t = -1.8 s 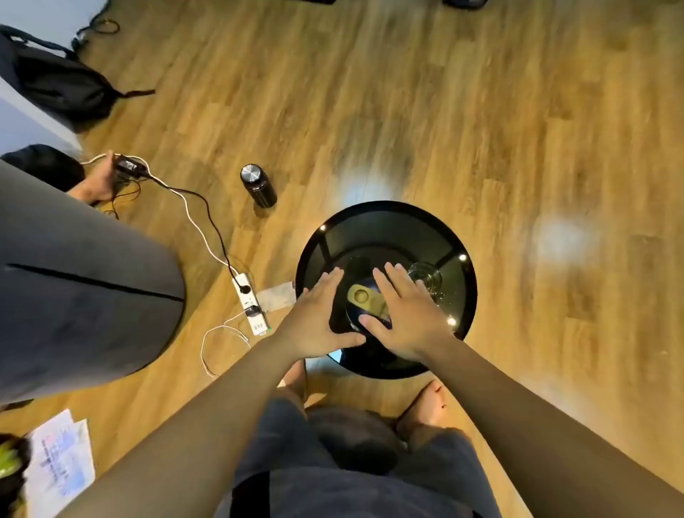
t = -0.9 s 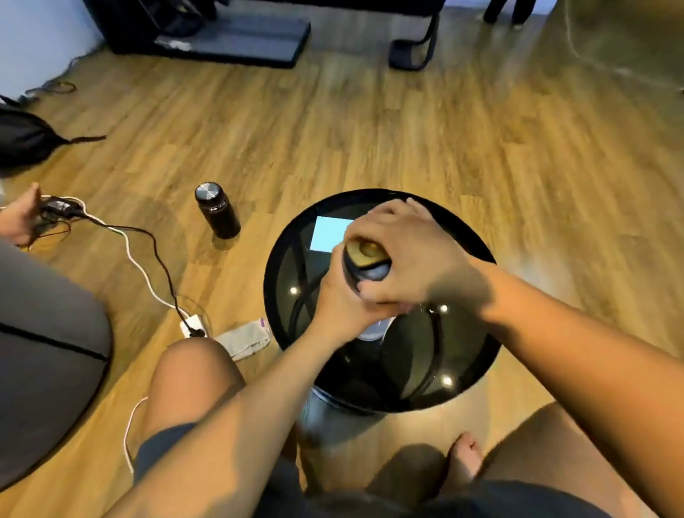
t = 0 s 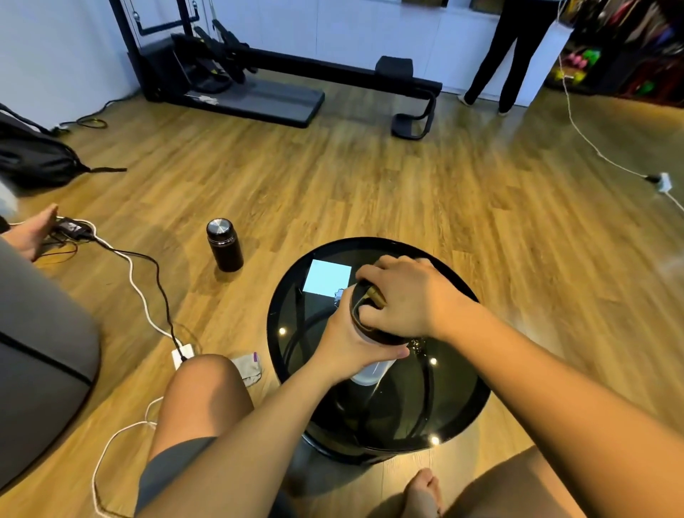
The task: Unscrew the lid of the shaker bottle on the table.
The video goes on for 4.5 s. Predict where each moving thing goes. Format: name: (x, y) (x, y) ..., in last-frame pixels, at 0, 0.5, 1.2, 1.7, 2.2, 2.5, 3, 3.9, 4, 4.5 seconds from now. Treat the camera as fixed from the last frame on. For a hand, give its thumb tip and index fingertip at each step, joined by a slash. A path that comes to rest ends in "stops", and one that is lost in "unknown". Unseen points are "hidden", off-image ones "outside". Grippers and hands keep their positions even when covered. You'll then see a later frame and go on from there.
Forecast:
left hand: (402, 352)/(366, 287) (403, 353)/(368, 290) (403, 353)/(374, 292) (404, 353)/(373, 293) (404, 351)/(374, 287) (403, 353)/(377, 293) (403, 354)/(375, 298) (406, 357)/(377, 302) (404, 357)/(376, 295) (403, 355)/(375, 293)
right hand: (358, 309)/(358, 282) (367, 325)/(370, 275) (350, 294)/(352, 248) (350, 284)/(359, 272) (351, 267)/(365, 254) (358, 293)/(361, 277) (342, 287)/(357, 263) (361, 301)/(360, 295) (369, 310)/(361, 308) (361, 304)/(376, 279)

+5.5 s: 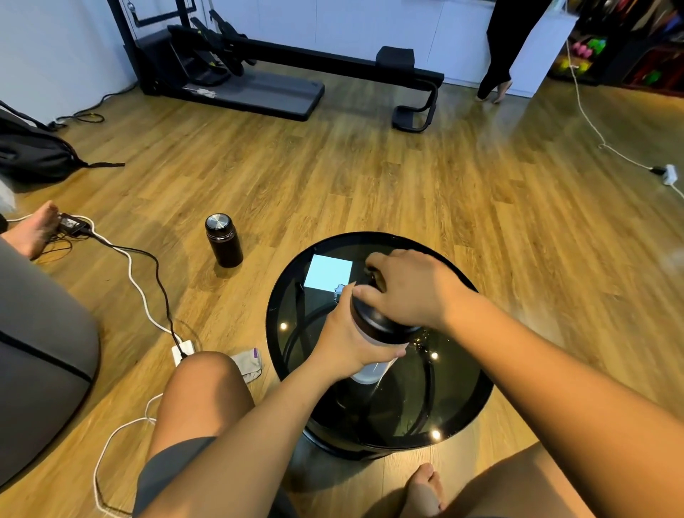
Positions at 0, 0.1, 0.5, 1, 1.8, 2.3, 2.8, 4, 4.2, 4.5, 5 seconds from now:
right hand: (352, 288)/(360, 275) (335, 313)/(336, 301) (364, 277)/(366, 274) (350, 274)/(375, 276) (312, 306)/(336, 311) (329, 291)/(344, 302) (343, 283)/(354, 287) (321, 304)/(354, 313) (328, 301)/(341, 308) (372, 269)/(381, 274) (354, 264)/(374, 265)

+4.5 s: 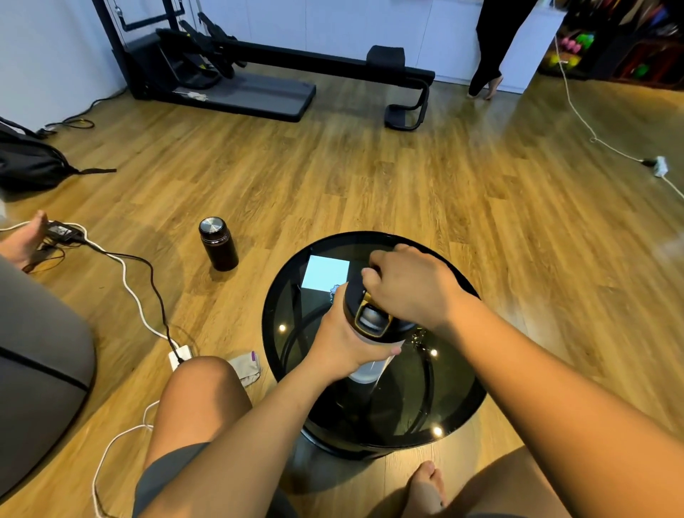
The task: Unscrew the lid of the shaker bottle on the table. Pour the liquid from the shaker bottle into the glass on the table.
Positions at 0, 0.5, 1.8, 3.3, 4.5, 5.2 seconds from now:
translucent plastic shaker bottle: (371, 352) (371, 351) (371, 351) (372, 351) (376, 342) (382, 331)
black shaker lid with gold cap: (378, 307) (382, 307) (381, 308) (381, 306) (387, 282) (486, 355)
right hand: (365, 268)/(375, 273) (347, 263)/(367, 264) (350, 275)/(370, 268) (328, 289)/(335, 265) (364, 304)/(380, 243) (521, 338)/(472, 334)

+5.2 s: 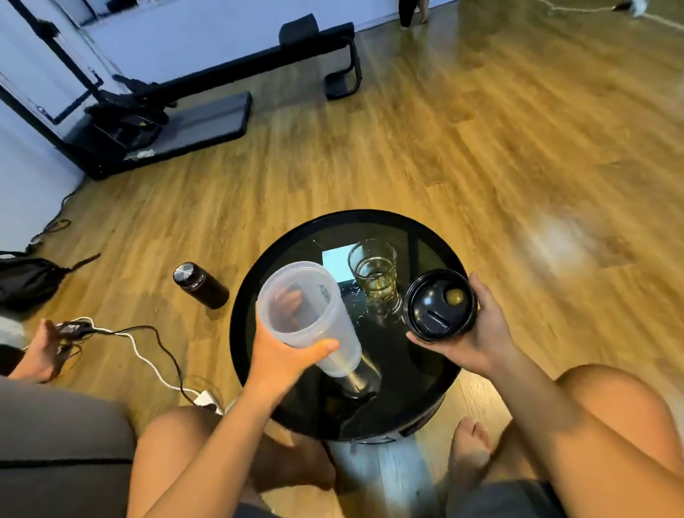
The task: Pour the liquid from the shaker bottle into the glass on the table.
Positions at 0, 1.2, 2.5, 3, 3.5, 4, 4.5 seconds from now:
translucent plastic shaker bottle: (317, 325) (293, 269) (288, 266) (289, 263) (288, 259) stops
left hand: (334, 338)/(295, 293) (328, 295)/(321, 239) (320, 290)/(316, 234) (321, 290)/(319, 233) (321, 286)/(321, 229) stops
right hand: (465, 274)/(423, 288) (450, 279)/(420, 289) stops

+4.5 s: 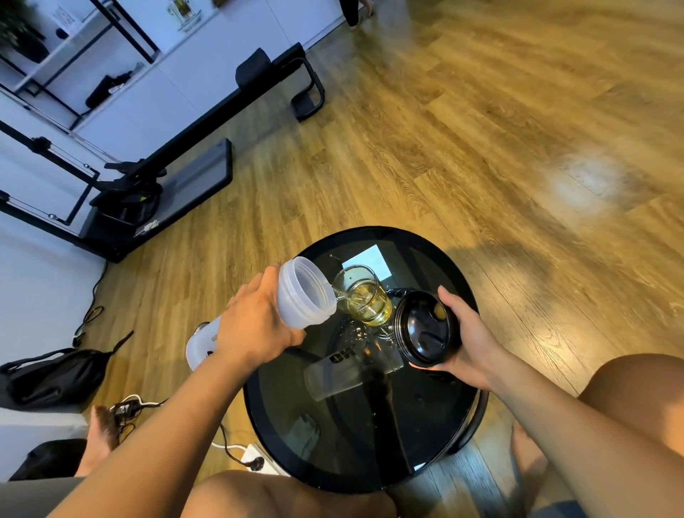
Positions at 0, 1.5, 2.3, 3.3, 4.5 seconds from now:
translucent plastic shaker bottle: (262, 318) (261, 316) (259, 311) (250, 287) (261, 268)
left hand: (303, 335)/(289, 276) (304, 334)/(290, 273) (301, 329)/(290, 271) (295, 312)/(290, 246) (305, 306)/(313, 244)

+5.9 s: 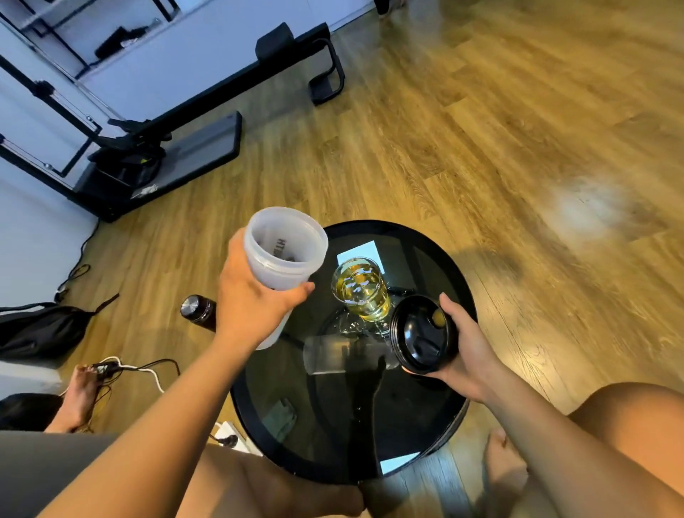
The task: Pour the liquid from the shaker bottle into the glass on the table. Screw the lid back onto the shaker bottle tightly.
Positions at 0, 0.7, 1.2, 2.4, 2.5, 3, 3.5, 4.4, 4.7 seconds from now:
translucent plastic shaker bottle: (278, 276) (274, 358) (275, 386) (275, 392) stops
black shaker lid with gold cap: (423, 334) (386, 355) (225, 351) (236, 350) (224, 357) (238, 360) (237, 357) (223, 370) (213, 371)
left hand: (310, 286)/(268, 233) (300, 368)/(241, 332) (299, 369)/(249, 335) (296, 389)/(251, 326) (298, 389)/(259, 327) (302, 390)/(256, 324) (311, 378)/(254, 333) (301, 383)/(247, 338) (302, 383)/(249, 339)
right hand: (435, 301)/(408, 312) (375, 330)/(371, 324) (213, 407)/(207, 334) (220, 400)/(213, 329) (204, 403)/(197, 327) (228, 408)/(217, 344) (197, 374)/(219, 325) (179, 378)/(214, 329) (167, 374)/(216, 330)

